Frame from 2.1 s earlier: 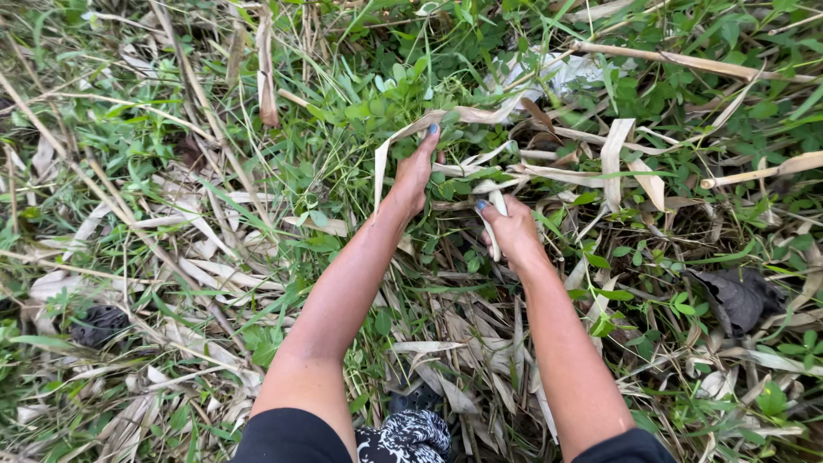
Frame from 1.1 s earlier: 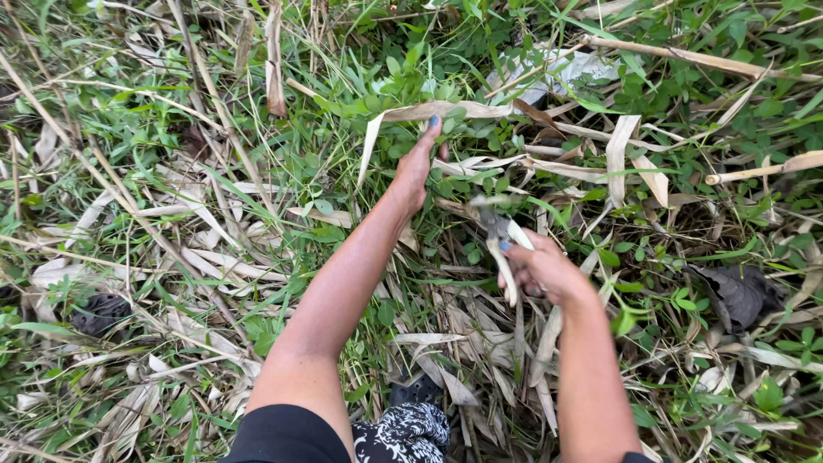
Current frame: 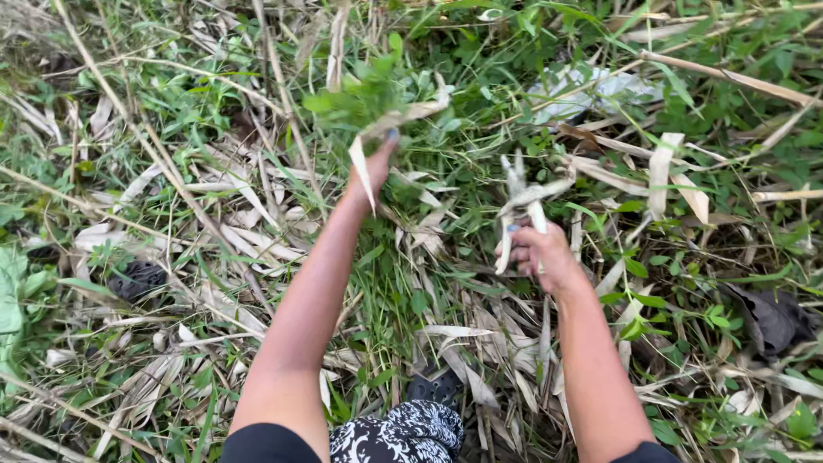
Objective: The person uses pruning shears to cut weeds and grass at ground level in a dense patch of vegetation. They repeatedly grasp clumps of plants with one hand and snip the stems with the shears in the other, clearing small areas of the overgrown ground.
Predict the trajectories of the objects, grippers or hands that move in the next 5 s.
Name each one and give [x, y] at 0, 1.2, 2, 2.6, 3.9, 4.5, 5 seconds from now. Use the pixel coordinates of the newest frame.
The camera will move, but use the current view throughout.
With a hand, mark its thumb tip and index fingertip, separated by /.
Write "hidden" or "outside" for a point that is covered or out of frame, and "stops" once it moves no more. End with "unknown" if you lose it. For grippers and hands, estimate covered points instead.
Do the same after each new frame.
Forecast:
white-handled pruning shears: [519, 202] [631, 187] [675, 265] [599, 218] [596, 243] [597, 227] [716, 255]
leafy weed clump with one long dry leaf: [373, 116] [428, 80] stops
bunch of grass, weeds and dry leaves: hidden [568, 131] [638, 149] [650, 146] [584, 119] [606, 126] [709, 123]
left hand: [395, 139]/[387, 141] [533, 129]/[536, 122] [619, 162]/[625, 154] [653, 155]/[642, 165] [581, 125]/[584, 136] [611, 136]/[610, 149] [737, 134]/[727, 129]
right hand: [516, 232]/[509, 228] [621, 228]/[614, 208] [666, 305]/[652, 288] [596, 224]/[581, 228] [594, 257]/[580, 262] [601, 236]/[587, 244] [726, 265]/[712, 282]

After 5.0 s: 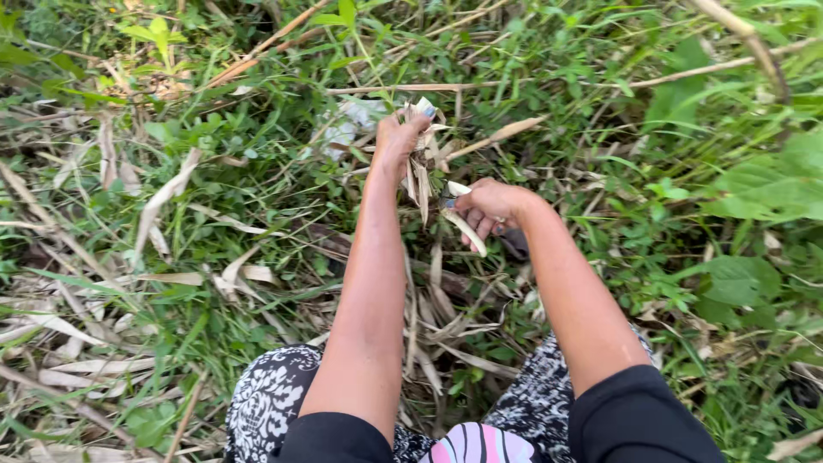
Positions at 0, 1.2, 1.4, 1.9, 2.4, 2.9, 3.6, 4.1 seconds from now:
white-handled pruning shears: [450, 202] [621, 271] [610, 273] [563, 230] [568, 227] [581, 227] [586, 237] [576, 238]
bunch of grass, weeds and dry leaves: [411, 116] [553, 181] [557, 201] [563, 146] [550, 139] [560, 135] [567, 149] [566, 141]
left hand: [428, 117]/[426, 116] [516, 202]/[526, 196] [523, 232]/[533, 218] [551, 165]/[550, 168] [553, 166]/[553, 164] [557, 161]/[552, 155] [563, 173]/[560, 174] [567, 157]/[566, 163]
right hand: [457, 206]/[458, 221] [640, 289]/[625, 299] [629, 292]/[613, 303] [576, 241]/[554, 248] [579, 240]/[565, 249] [588, 244]/[576, 246] [599, 256]/[581, 263] [586, 255]/[572, 262]

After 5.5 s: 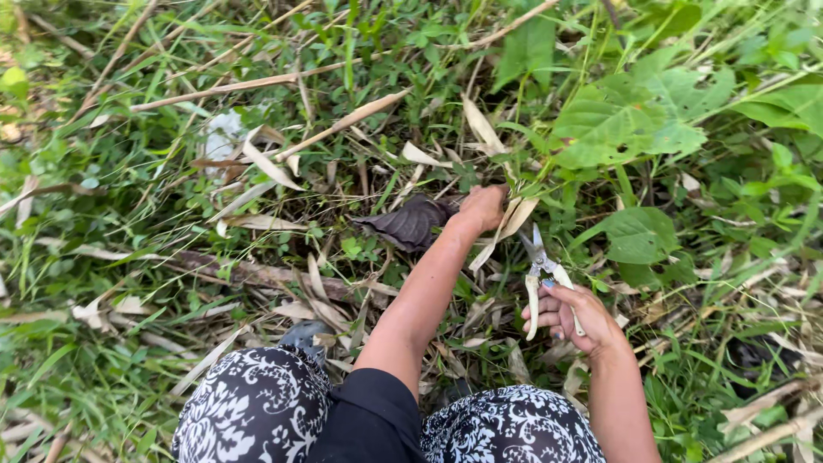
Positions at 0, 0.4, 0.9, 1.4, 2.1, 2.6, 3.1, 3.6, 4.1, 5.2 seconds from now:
white-handled pruning shears: [539, 258] [547, 274] [506, 249] [493, 242] [553, 230] [532, 225] [510, 210] [525, 232] [522, 211] [568, 224]
bunch of grass, weeds and dry leaves: [517, 174] [525, 200] [468, 154] [469, 157] [519, 149] [493, 134] [479, 145] [473, 139] [472, 127] [505, 120]
left hand: [505, 209]/[508, 198] [508, 221]/[511, 219] [496, 167]/[492, 165] [498, 171]/[492, 173] [505, 180]/[503, 150] [503, 152]/[508, 149] [497, 155]/[498, 150] [486, 147]/[490, 152] [485, 143]/[488, 148] [526, 158]/[518, 141]
right hand: [552, 286]/[536, 290] [559, 300]/[543, 304] [525, 272]/[502, 276] [498, 256]/[488, 264] [558, 251]/[536, 254] [539, 247]/[519, 250] [512, 221]/[498, 229] [525, 253]/[516, 257] [515, 225]/[513, 223] [560, 249]/[547, 249]

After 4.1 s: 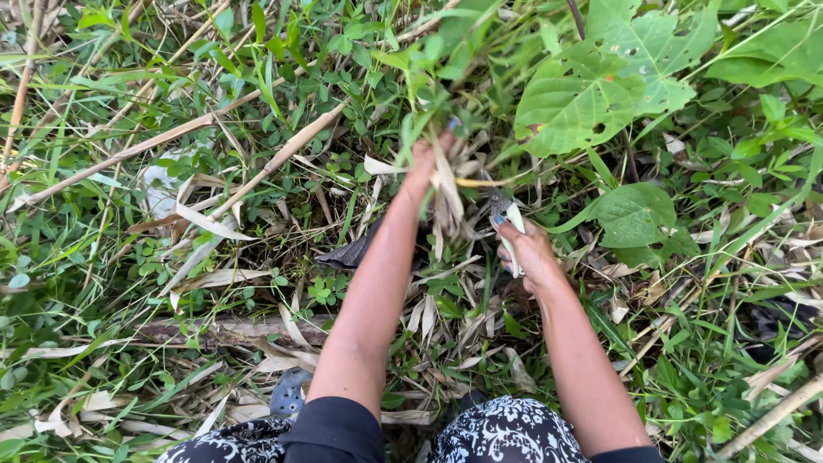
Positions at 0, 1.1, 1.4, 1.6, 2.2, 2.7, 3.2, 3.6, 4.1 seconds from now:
white-handled pruning shears: [503, 210] [554, 218] [586, 231] [596, 234] [570, 236] [535, 218] [537, 238] [524, 253] [518, 244]
bunch of grass, weeds and dry leaves: [435, 122] [467, 112] [553, 153] [567, 165] [529, 162] [493, 146] [454, 132] [443, 132] [428, 142]
left hand: [452, 137]/[456, 141] [497, 151]/[486, 130] [563, 138]/[556, 119] [578, 162]/[563, 139] [532, 160]/[528, 156] [518, 165]/[515, 148] [465, 145]/[470, 140] [465, 150]/[470, 141] [463, 155]/[449, 139]
right hand: [498, 227]/[495, 223] [549, 247]/[536, 247] [584, 250]/[569, 253] [596, 254]/[578, 257] [575, 265]/[558, 264] [533, 226]/[521, 233] [536, 262]/[528, 260] [524, 275]/[514, 277] [520, 273]/[517, 262]

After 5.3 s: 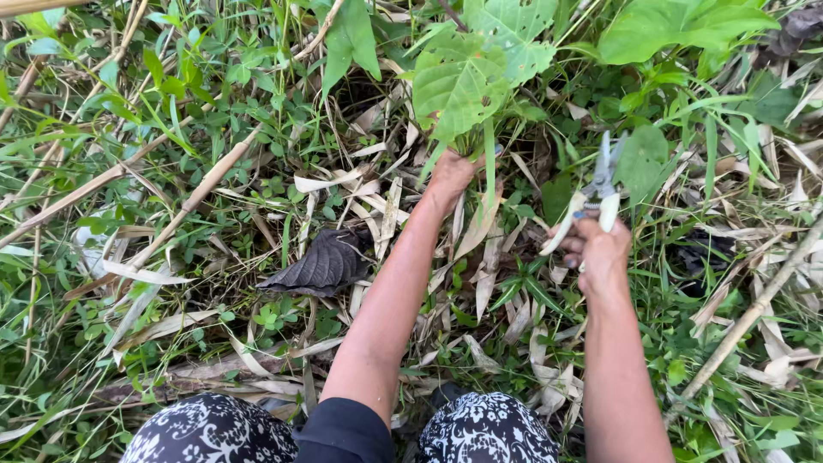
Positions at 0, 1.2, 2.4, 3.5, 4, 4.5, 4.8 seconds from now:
white-handled pruning shears: [601, 193] [522, 237] [491, 154] [465, 212] [436, 250] stops
bunch of grass, weeds and dry leaves: [473, 135] [455, 128] [369, 175] [302, 150] [279, 168] [247, 177] [210, 194]
left hand: [496, 154]/[490, 145] [477, 159]/[477, 155] [394, 208]/[386, 200] [319, 187]/[320, 182] [309, 185]/[309, 184] [275, 191]/[275, 192] [239, 211]/[247, 210]
right hand: [581, 219]/[574, 215] [521, 255]/[512, 261] [498, 201]/[511, 185] [471, 244]/[471, 242] [445, 271]/[446, 282] [448, 266]/[451, 280] [447, 268]/[444, 275]

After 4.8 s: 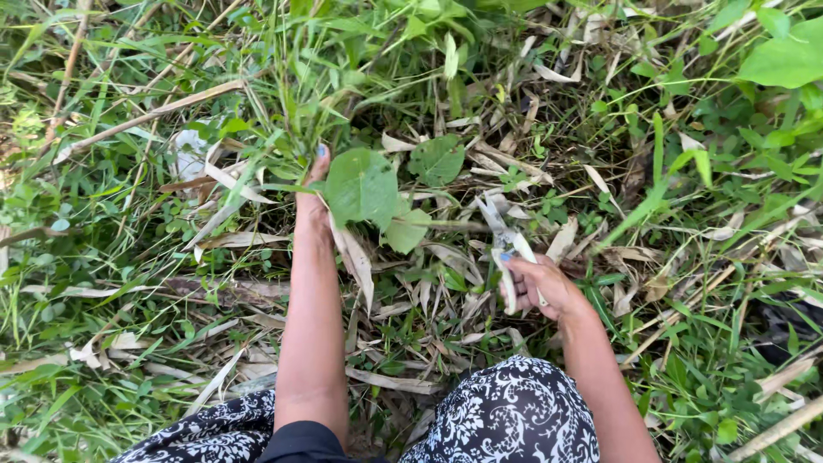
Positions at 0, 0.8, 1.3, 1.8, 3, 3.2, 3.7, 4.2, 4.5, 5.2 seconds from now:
white-handled pruning shears: [503, 237] [484, 213] [493, 187] [453, 178] [444, 161] [426, 168] [411, 156] [421, 165] [423, 154] [401, 155]
bunch of grass, weeds and dry leaves: [306, 129] [251, 168] [161, 223] [271, 216] [133, 172] stops
small clump of green leafy stems: hidden hidden hidden hidden [417, 69] [412, 78] [373, 67] [368, 62] [364, 64] [358, 65]
left hand: [326, 152]/[332, 153] [277, 191]/[267, 187] [187, 252]/[206, 254] [338, 232]/[321, 232] [428, 109]/[415, 89] [422, 114]/[424, 102] [398, 82]/[405, 92] [382, 70]/[387, 84] [380, 75]/[383, 86] [375, 73]/[382, 93]
right hand: [509, 259]/[501, 266] [483, 236]/[482, 239] [496, 214]/[489, 217] [468, 207]/[456, 200] [455, 182]/[443, 190] [438, 188]/[425, 198] [416, 169]/[406, 183] [439, 184]/[428, 198] [438, 174]/[429, 190] [410, 171]/[405, 180]

